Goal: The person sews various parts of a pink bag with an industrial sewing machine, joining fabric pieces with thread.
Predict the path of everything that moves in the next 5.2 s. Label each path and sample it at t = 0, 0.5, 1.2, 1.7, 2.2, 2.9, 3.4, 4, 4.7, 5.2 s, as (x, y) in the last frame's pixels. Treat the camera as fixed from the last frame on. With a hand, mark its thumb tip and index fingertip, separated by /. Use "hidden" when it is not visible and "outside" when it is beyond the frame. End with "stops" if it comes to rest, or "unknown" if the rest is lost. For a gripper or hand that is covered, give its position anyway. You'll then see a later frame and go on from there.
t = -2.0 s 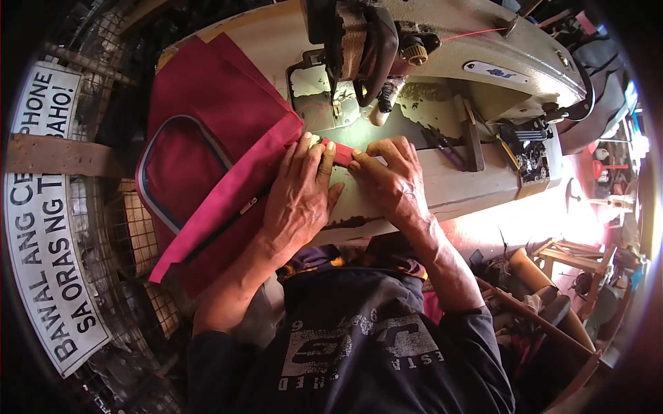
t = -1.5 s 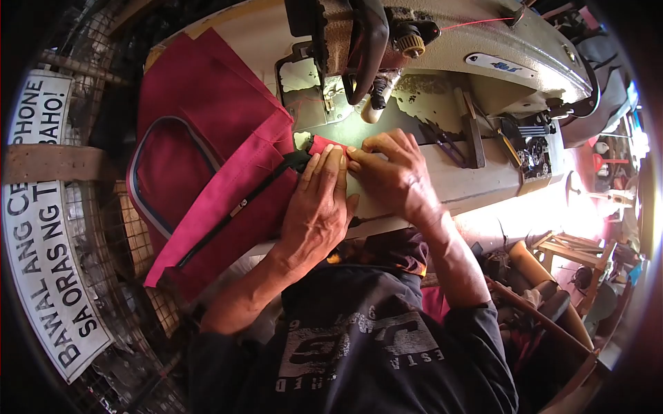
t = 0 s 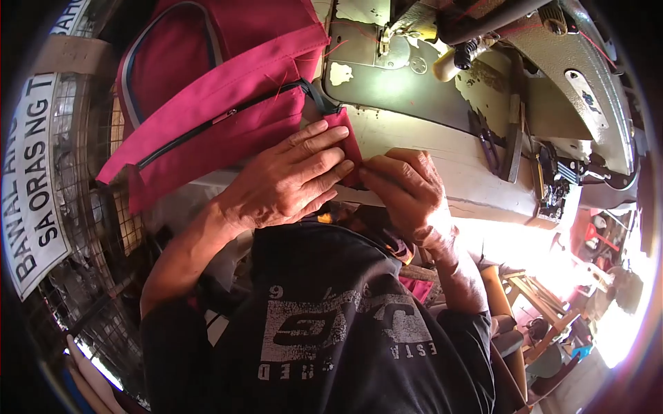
left hand: (329, 190)/(347, 163) (329, 192)/(348, 168) (336, 197)/(345, 175) (337, 198)/(343, 181) (339, 187)/(344, 177) (343, 182)/(343, 173) (342, 185)/(345, 172) (336, 191)/(344, 171) (338, 173)/(349, 170) (342, 174)/(351, 164)
right hand: (374, 213)/(364, 168) (384, 206)/(369, 172) (382, 208)/(370, 176) (383, 204)/(372, 175) (376, 197)/(369, 171) (367, 179)/(360, 158) (368, 196)/(363, 170) (370, 203)/(363, 173) (369, 170)/(367, 163) (365, 161)/(366, 150)

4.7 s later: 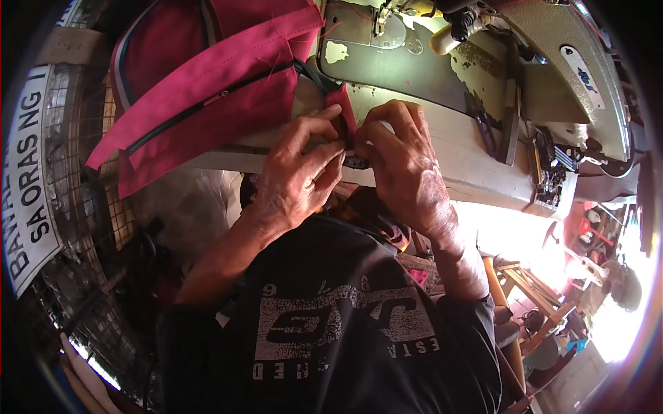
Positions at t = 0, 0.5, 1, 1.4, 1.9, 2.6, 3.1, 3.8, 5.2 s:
pink bag with zipper and striped handles: (207, 70) (207, 70) (207, 70) (207, 70) (207, 70) (207, 70) (195, 39) (190, 29) (192, 35)
small pink fabric strip: (344, 116) (344, 115) (345, 117) (345, 110) (345, 131) (344, 123) (346, 143) (408, 66) (401, 68)
left hand: (333, 151)/(344, 146) (337, 152)/(347, 140) (329, 157)/(341, 143) (318, 150)/(337, 133) (324, 116)/(352, 104) (316, 143)/(347, 123) (338, 138)/(355, 120) (410, 64)/(410, 48) (406, 56)/(403, 53)
right hand: (365, 147)/(363, 139) (361, 138)/(363, 126) (352, 201)/(358, 164) (335, 201)/(345, 143) (351, 192)/(349, 145) (346, 195)/(343, 148) (364, 139)/(370, 123) (420, 59)/(412, 66) (411, 65)/(412, 56)

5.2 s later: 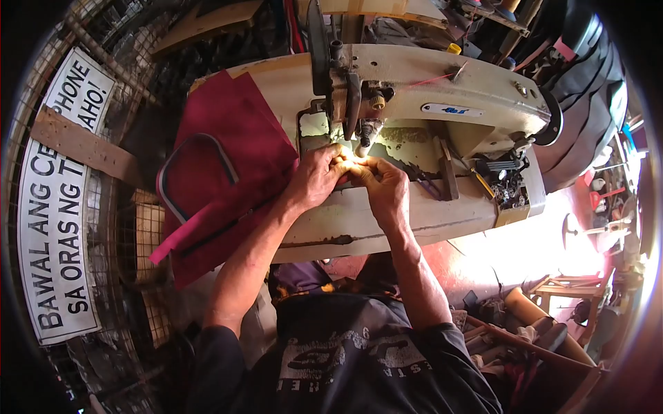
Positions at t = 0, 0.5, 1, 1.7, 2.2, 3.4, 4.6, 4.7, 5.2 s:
small pink fabric strip: (350, 172) (341, 183) (331, 185) (346, 185) (347, 187) (355, 198) stops
left hand: (349, 164)/(349, 162) (282, 182)/(289, 170) (321, 184)/(319, 176) (337, 194)/(324, 193) (340, 203)/(331, 202) (335, 205)/(335, 195) (337, 199)/(333, 199) (337, 198)/(333, 197) (336, 201)/(333, 190)
right hand: (354, 168)/(355, 161) (358, 178)/(358, 173) (351, 196)/(346, 190) (358, 170)/(355, 169) (361, 172)/(357, 173) (375, 192)/(369, 188) (375, 186)/(365, 186) stops

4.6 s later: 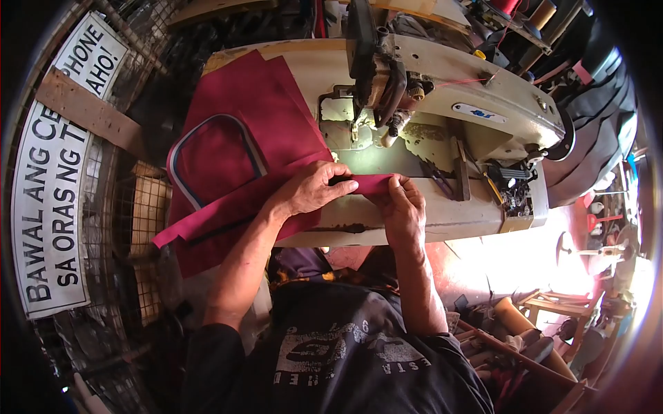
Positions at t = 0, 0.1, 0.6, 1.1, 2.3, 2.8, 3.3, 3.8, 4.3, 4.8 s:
pink bag with zipper and striped handles: (245, 157) (245, 157) (242, 157) (243, 157) (244, 156) (242, 157) (242, 156) (244, 157) (247, 146) (252, 143)
small pink fabric strip: (373, 184) (372, 184) (372, 184) (372, 184) (372, 185) (372, 184) (373, 182) (375, 183) (363, 182) (359, 188)
left hand: (356, 186)/(350, 185) (356, 185)/(350, 184) (355, 188)/(350, 177) (355, 189)/(350, 182) (351, 189)/(356, 176) (354, 188)/(356, 179) (356, 185)/(350, 176) (357, 184)/(358, 176) (350, 175)/(357, 158) (355, 172)/(359, 155)
right hand: (395, 177)/(385, 176) (395, 177)/(384, 176) (396, 176)/(385, 176) (396, 176)/(387, 176) (398, 178)/(391, 176) (396, 176)/(389, 175) (398, 175)/(391, 174) (396, 179)/(392, 175) (379, 190)/(378, 171) (371, 197)/(359, 172)

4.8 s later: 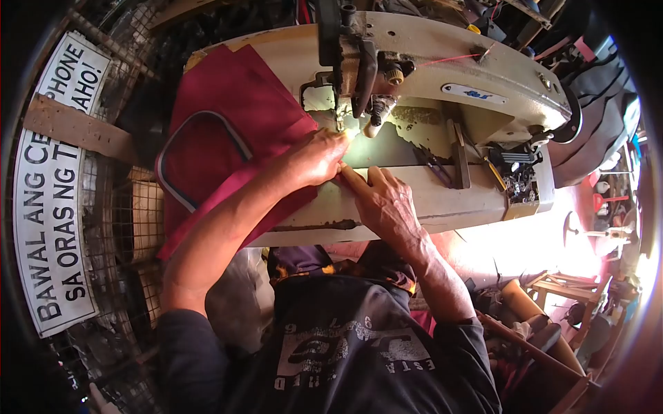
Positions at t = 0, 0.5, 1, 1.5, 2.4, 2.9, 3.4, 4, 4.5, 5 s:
pink bag with zipper and striped handles: (230, 145) (234, 143) (236, 153) (234, 127) (227, 145) (232, 93) (241, 97) (247, 102) (246, 104) (252, 99)
small pink fabric strip: (347, 182) (349, 189) (338, 180) (330, 157) (324, 174) (336, 149) (334, 158) (332, 171) (340, 178) (334, 175)
left hand: (342, 165)/(345, 146) (333, 173)/(338, 158) (326, 182)/(328, 172) (307, 165)/(316, 150) (200, 180)/(196, 166) (262, 147)/(276, 120) (306, 167)/(322, 153) (315, 170)/(332, 151) (316, 174)/(333, 151) (312, 166)/(335, 151)
right hand: (360, 191)/(345, 166) (363, 196)/(347, 177) (358, 199)/(345, 172) (337, 181)/(339, 153) (334, 198)/(329, 169) (344, 171)/(345, 145) (336, 180)/(344, 152) (343, 180)/(340, 157) (356, 169)/(340, 156) (355, 176)/(340, 157)

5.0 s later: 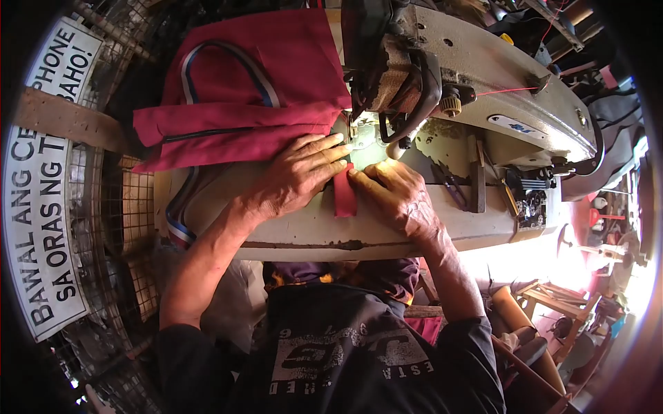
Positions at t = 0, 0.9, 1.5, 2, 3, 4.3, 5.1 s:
small pink fabric strip: (344, 191) (355, 142) (355, 168) (344, 190) (347, 181) (347, 154) (348, 151)
left hand: (318, 177)/(347, 163) (342, 154)/(334, 150) (333, 170)/(338, 157) (321, 189)/(341, 171) (325, 191)/(338, 162) (328, 170)/(342, 134) (328, 162)/(340, 135)
right hand: (368, 194)/(353, 173) (362, 156)/(357, 154) (358, 166)/(352, 156) (369, 199)/(352, 172) (371, 199)/(357, 167) (363, 175)/(358, 142) (366, 170)/(360, 141)

